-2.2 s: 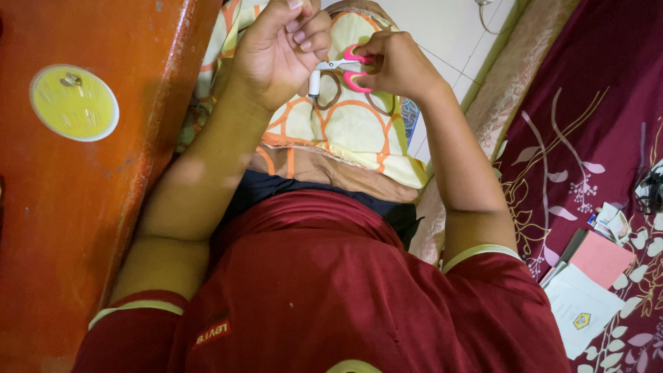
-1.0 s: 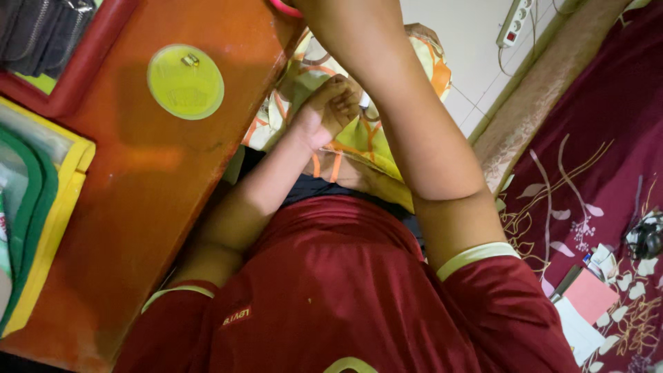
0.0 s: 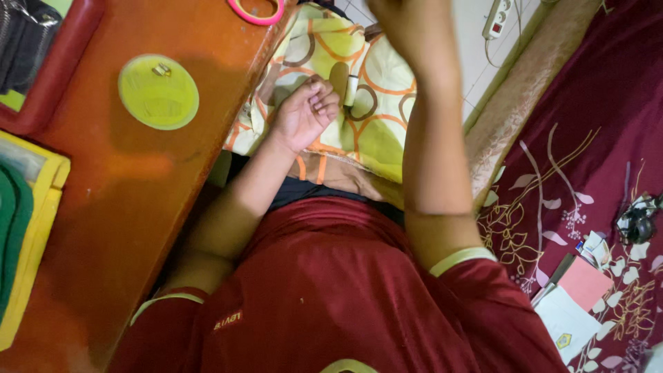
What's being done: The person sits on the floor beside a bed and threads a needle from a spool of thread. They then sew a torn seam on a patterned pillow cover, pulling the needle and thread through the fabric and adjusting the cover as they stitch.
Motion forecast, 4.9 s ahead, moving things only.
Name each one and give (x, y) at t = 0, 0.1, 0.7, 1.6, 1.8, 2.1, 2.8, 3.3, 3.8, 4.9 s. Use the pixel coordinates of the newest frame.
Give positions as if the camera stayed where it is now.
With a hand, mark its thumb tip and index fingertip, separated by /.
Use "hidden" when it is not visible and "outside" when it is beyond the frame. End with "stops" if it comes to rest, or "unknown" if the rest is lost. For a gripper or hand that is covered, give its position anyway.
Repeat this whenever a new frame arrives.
spool of white thread: (350, 91) (350, 91) (358, 54) (195, 25) hidden hidden hidden hidden hidden hidden
left hand: (319, 81)/(311, 86) (320, 80)/(311, 87) (321, 73)/(315, 83) (317, 77)/(319, 80) (313, 77)/(314, 83) (311, 81)/(317, 81) (318, 93)/(318, 93) (308, 94)/(306, 97) (308, 93)/(307, 95) (309, 89)/(308, 90)
right hand: outside/(386, 6) (363, 54)/(373, 52) (366, 69)/(384, 40) (410, 18)/(413, 24) (397, 71)/(396, 69) (343, 107)/(348, 99) (335, 129)/(334, 125) (329, 125)/(332, 114) (332, 122)/(333, 122) (336, 125)/(337, 111)

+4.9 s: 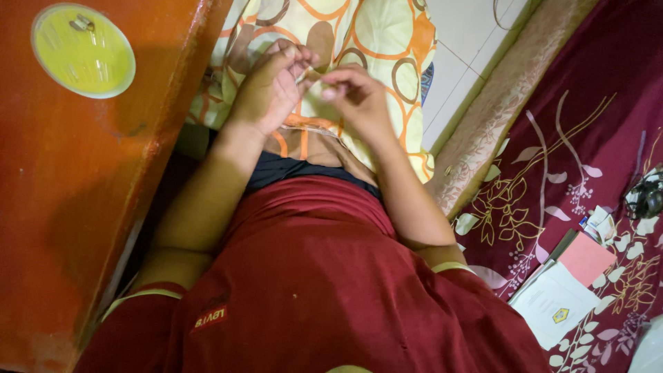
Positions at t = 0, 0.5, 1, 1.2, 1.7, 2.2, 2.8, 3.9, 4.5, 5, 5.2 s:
needle with white thread: (314, 74) (319, 80) (323, 87) (335, 69) hidden hidden hidden (335, 86) (352, 90) (346, 104) (345, 104)
left hand: (290, 53)/(289, 55) (303, 60)/(304, 65) (279, 44)/(276, 44) (271, 39)/(271, 35) (271, 38)/(271, 37) (266, 33)/(264, 33) (267, 35)/(265, 32) (322, 88)/(324, 81) (332, 97)/(331, 88) (343, 114)/(340, 109) (341, 115)/(340, 109)
right hand: (322, 95)/(324, 79) (312, 86)/(311, 79) (352, 93)/(350, 94) (385, 78)/(384, 81) (414, 71)/(410, 75) (337, 107)/(338, 97) (331, 102)/(331, 97) (368, 79)/(362, 78) (393, 90)/(385, 89) (360, 102)/(353, 98) (355, 105)/(352, 98)

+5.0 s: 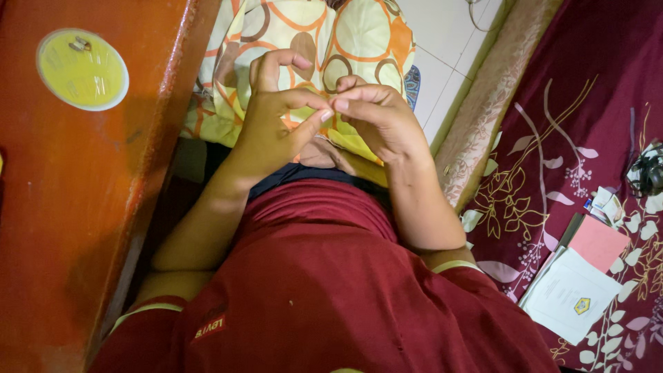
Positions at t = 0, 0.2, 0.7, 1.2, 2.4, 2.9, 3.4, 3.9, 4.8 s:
needle with white thread: (331, 106) (331, 107) (326, 93) hidden (315, 119) (313, 122) (319, 127) stops
left hand: (330, 115)/(327, 110) (328, 116)/(326, 111) (299, 101)/(300, 101) (276, 86)/(273, 83) (312, 126)/(312, 118) (311, 129)/(315, 123) (316, 139)/(314, 125) (317, 138)/(312, 131) (323, 141)/(319, 127)
right hand: (345, 104)/(339, 101) (341, 107)/(338, 101) (358, 100)/(353, 100) (413, 82)/(411, 82) (325, 117)/(319, 110) (323, 111)/(317, 109) (322, 112)/(309, 110) (329, 111)/(319, 113) (324, 125)/(320, 122)

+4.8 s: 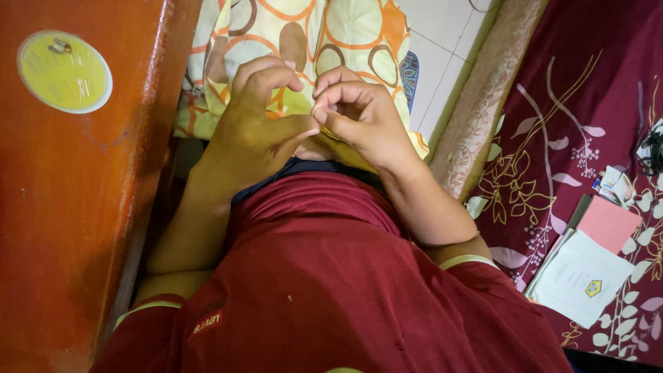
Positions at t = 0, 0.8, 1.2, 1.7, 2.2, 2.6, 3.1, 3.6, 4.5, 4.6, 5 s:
needle with white thread: (317, 120) (322, 129) (332, 115) (329, 115) (326, 109) (321, 108) (318, 103) (319, 94) (318, 89) (315, 91) (317, 97)
left hand: (318, 132)/(312, 118) (315, 132)/(326, 98) (323, 124)/(336, 103) (322, 116)/(327, 107) (320, 106)/(321, 104) (313, 97)/(314, 97) (306, 83)/(308, 85) (313, 87)/(312, 86) (303, 83)/(302, 80) (307, 82)/(306, 81) (312, 88)/(313, 88)
right hand: (318, 115)/(314, 112) (329, 121)/(322, 119) (335, 121)/(330, 121) (334, 119)/(332, 117) (331, 118)/(333, 115) (330, 120)/(330, 117) (329, 120)/(326, 116) (330, 105)/(326, 101) (335, 105)/(330, 99) (327, 109)/(320, 103) (320, 113)/(317, 108)

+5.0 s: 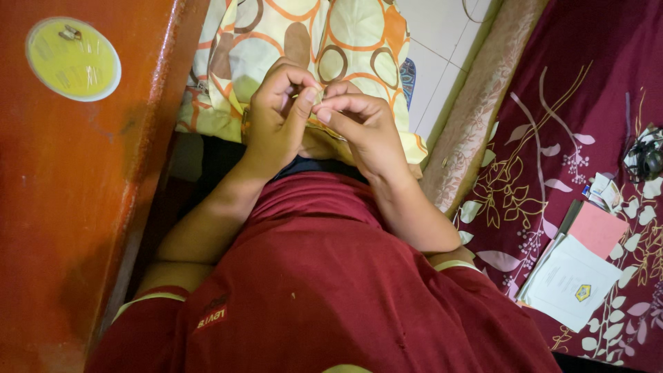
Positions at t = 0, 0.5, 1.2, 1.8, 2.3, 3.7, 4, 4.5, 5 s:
needle with white thread: (318, 99) (330, 96) (333, 97) (332, 99) (325, 104) (327, 105) (328, 106) (328, 110) (323, 107)
left hand: (314, 91)/(315, 91) (325, 100)/(324, 99) (326, 102)/(325, 98) (325, 103)/(324, 100) (321, 101)/(319, 100) (320, 108)/(318, 108) (323, 107)/(318, 107) (321, 109)/(320, 107) (316, 106)/(315, 106)
right hand: (321, 115)/(318, 110) (337, 100)/(334, 89) (334, 99)/(344, 96) (332, 103)/(349, 103) (329, 109)/(334, 102) (332, 112)/(335, 107) (334, 110)/(343, 111) (331, 114)/(341, 109) (331, 114)/(332, 108)

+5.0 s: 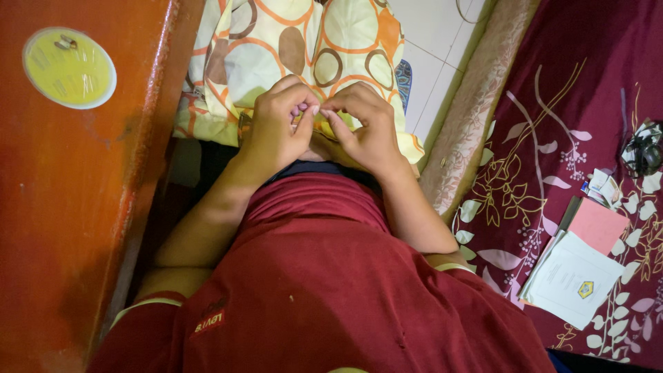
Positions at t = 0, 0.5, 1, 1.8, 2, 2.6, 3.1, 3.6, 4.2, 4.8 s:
needle with white thread: (320, 108) (319, 99) (331, 101) (328, 105) (328, 106) (322, 107) (321, 104) (316, 102) (333, 100) (328, 108)
left hand: (313, 107)/(312, 107) (304, 93)/(303, 92) (325, 109)/(323, 107) (322, 108)/(319, 106) (322, 110)/(319, 108) (314, 109)/(313, 107) (312, 107)/(311, 105) (301, 93)/(301, 91) (312, 105)/(312, 103) (320, 107)/(316, 106)
right hand: (328, 115)/(329, 108) (334, 115)/(334, 111) (336, 102)/(336, 92) (331, 109)/(341, 108) (331, 109)/(341, 108) (328, 111)/(339, 108) (331, 110)/(330, 103) (332, 115)/(331, 112) (349, 100)/(352, 99) (337, 113)/(333, 108)

